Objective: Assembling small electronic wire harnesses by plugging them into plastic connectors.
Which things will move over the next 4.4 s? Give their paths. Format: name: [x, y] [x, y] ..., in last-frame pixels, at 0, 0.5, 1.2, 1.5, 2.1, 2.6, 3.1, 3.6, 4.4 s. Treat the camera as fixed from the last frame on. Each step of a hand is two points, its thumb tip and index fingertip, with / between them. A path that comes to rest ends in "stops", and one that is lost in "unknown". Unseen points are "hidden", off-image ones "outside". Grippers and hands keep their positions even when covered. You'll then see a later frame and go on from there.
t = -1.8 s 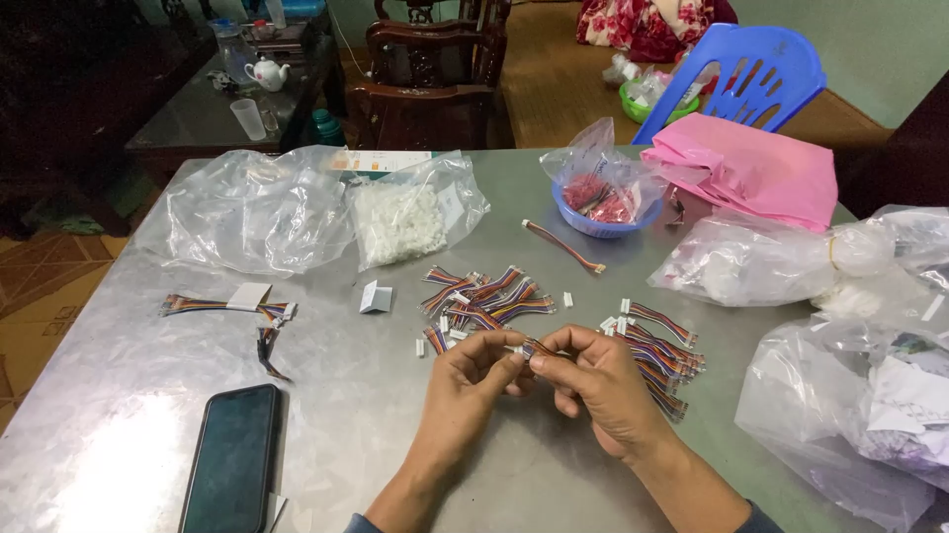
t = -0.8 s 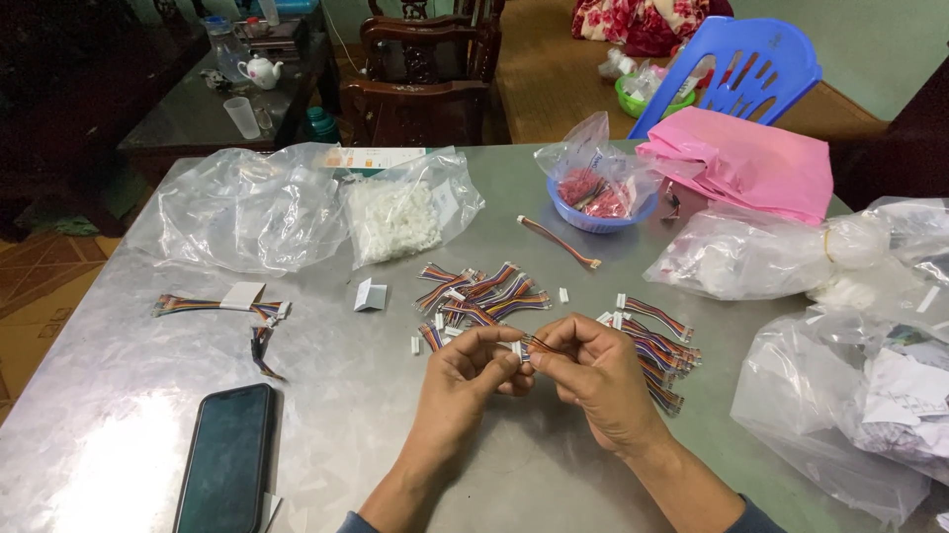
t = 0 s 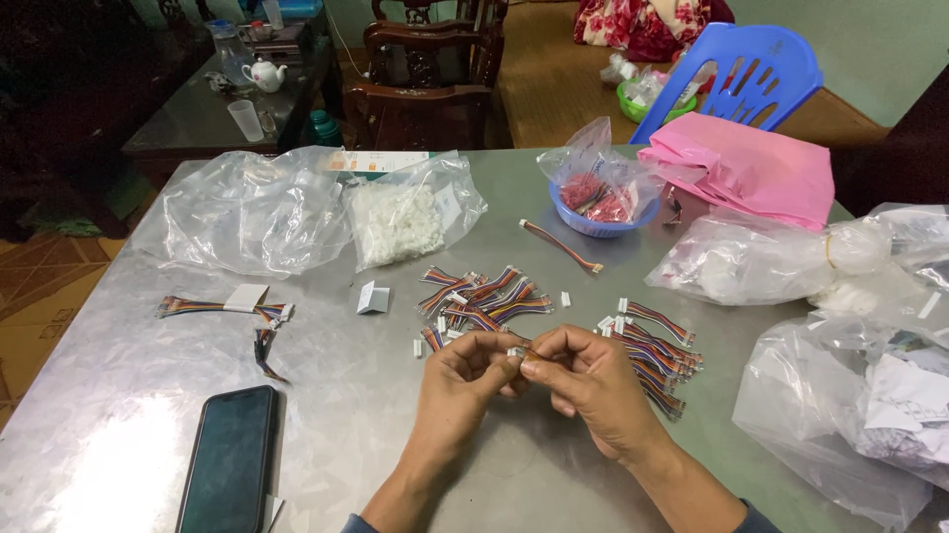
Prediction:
right hand: [524, 366]/[534, 369] [527, 356]/[529, 364] [534, 360]/[551, 365] [530, 366]/[545, 372] [538, 362]/[553, 366] [535, 363]/[557, 372] [532, 362]/[553, 370] [528, 365]/[543, 369] [539, 365]/[561, 371]

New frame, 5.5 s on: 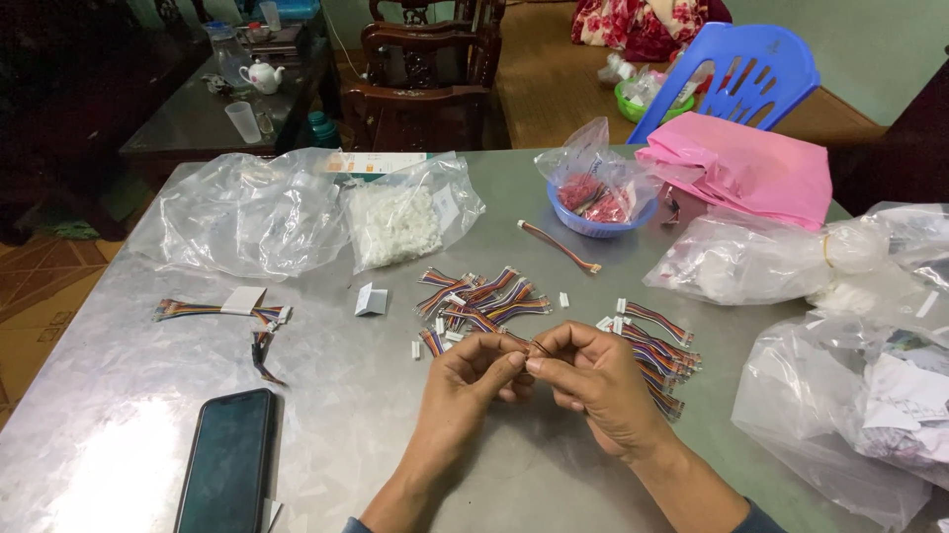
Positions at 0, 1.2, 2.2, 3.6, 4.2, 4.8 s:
multicolored wire harness: [537, 351] [534, 352] [537, 352] [529, 365] [518, 339] hidden
white plastic connector: [523, 358] [522, 357] [522, 356] [520, 362] [536, 344] hidden
left hand: [524, 355]/[527, 357] [520, 358]/[526, 355] [522, 359]/[532, 349] [516, 358]/[530, 353] [508, 345]/[508, 327] [459, 358]/[483, 333]
right hand: [530, 362]/[538, 363] [529, 360]/[541, 367] [532, 359]/[545, 367] [536, 361]/[545, 374] [544, 343]/[557, 349] [569, 338]/[566, 337]

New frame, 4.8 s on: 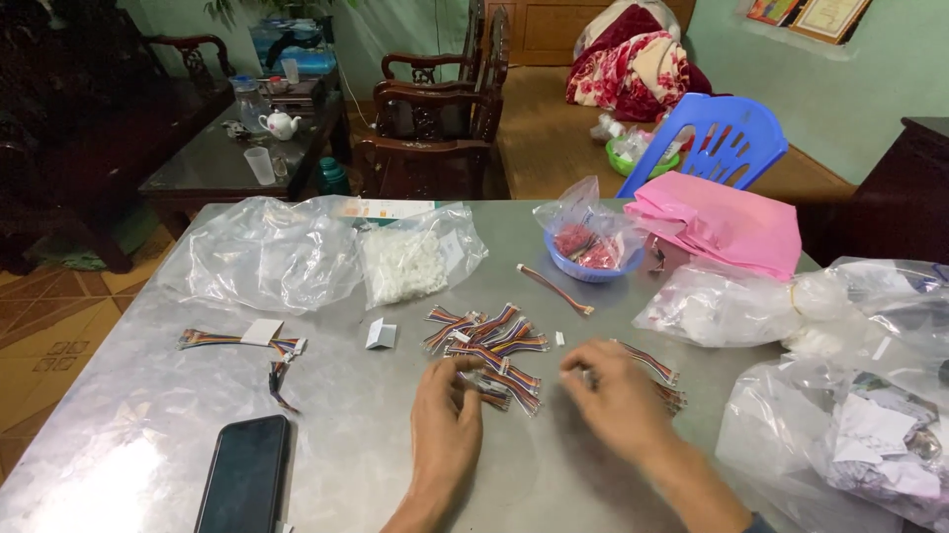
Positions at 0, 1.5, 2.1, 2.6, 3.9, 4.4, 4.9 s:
multicolored wire harness: [515, 383] [524, 374] [519, 370] [551, 373] [542, 375] [544, 378] [548, 383]
left hand: [463, 393]/[486, 369] [496, 398]/[505, 350] [524, 394]/[525, 395] [536, 404]/[536, 426] [509, 395]/[517, 392] [507, 381]/[517, 367] [510, 385]/[522, 367]
right hand: [565, 376]/[563, 375] [547, 381]/[553, 390] [528, 381]/[521, 375] [532, 379]/[531, 384] [529, 395]/[532, 399] [533, 395]/[539, 405] [526, 398]/[534, 408]

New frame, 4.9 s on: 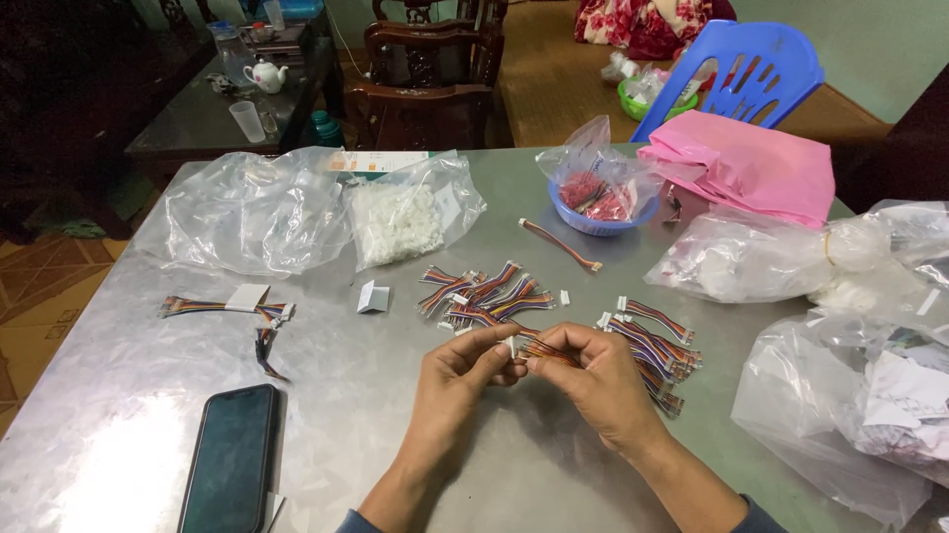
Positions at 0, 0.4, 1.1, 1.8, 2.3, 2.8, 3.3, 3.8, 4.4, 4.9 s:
left hand: [508, 347]/[521, 327] [507, 354]/[520, 345] [514, 348]/[515, 359] [514, 353]/[523, 335] [513, 355]/[524, 338] [514, 350]/[520, 341] [520, 353]/[524, 353] [515, 356]/[522, 340] [513, 355]/[522, 338] [522, 350]/[523, 350]

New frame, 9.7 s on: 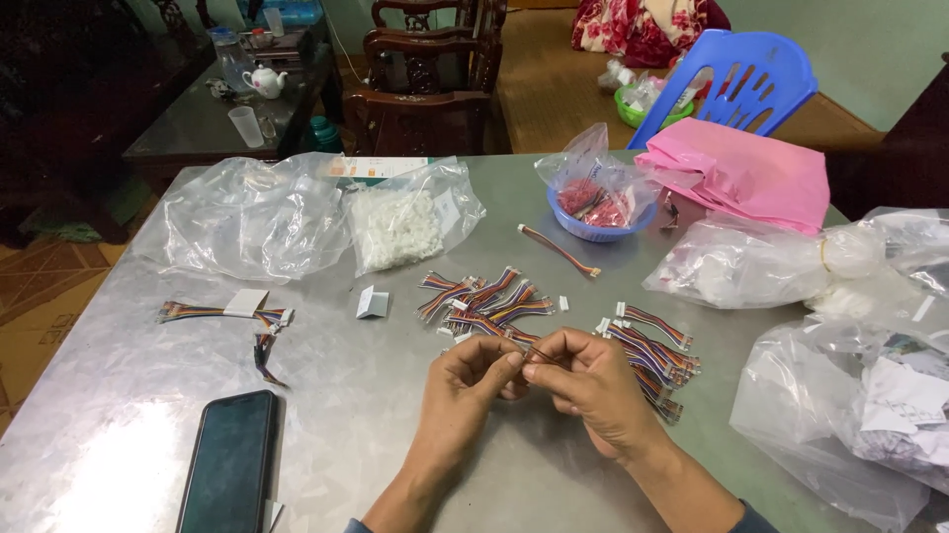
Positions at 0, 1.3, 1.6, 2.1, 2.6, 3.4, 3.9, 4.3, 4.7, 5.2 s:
multicolored wire harness: [538, 355] [536, 355] [534, 355] [538, 351] [536, 352] [529, 362] [529, 366] [527, 366] [525, 361] [604, 341]
white plastic connector: [523, 358] [516, 359] [523, 359] [519, 359] [518, 358] [523, 362] [521, 364] [521, 363] [518, 358] [579, 338]
left hand: [521, 356]/[522, 361] [516, 362]/[527, 352] [520, 355]/[523, 361] [519, 358]/[527, 350] [518, 359]/[528, 353] [522, 359]/[526, 364] [517, 361]/[531, 357] [517, 360]/[530, 358] [512, 358]/[522, 350] [474, 367]/[490, 359]
right hand: [525, 369]/[535, 371] [529, 361]/[543, 368] [527, 367]/[539, 370] [536, 362]/[544, 368] [533, 361]/[545, 371] [529, 361]/[537, 368] [537, 368]/[547, 374] [532, 367]/[545, 378] [524, 363]/[527, 371] [580, 337]/[581, 334]

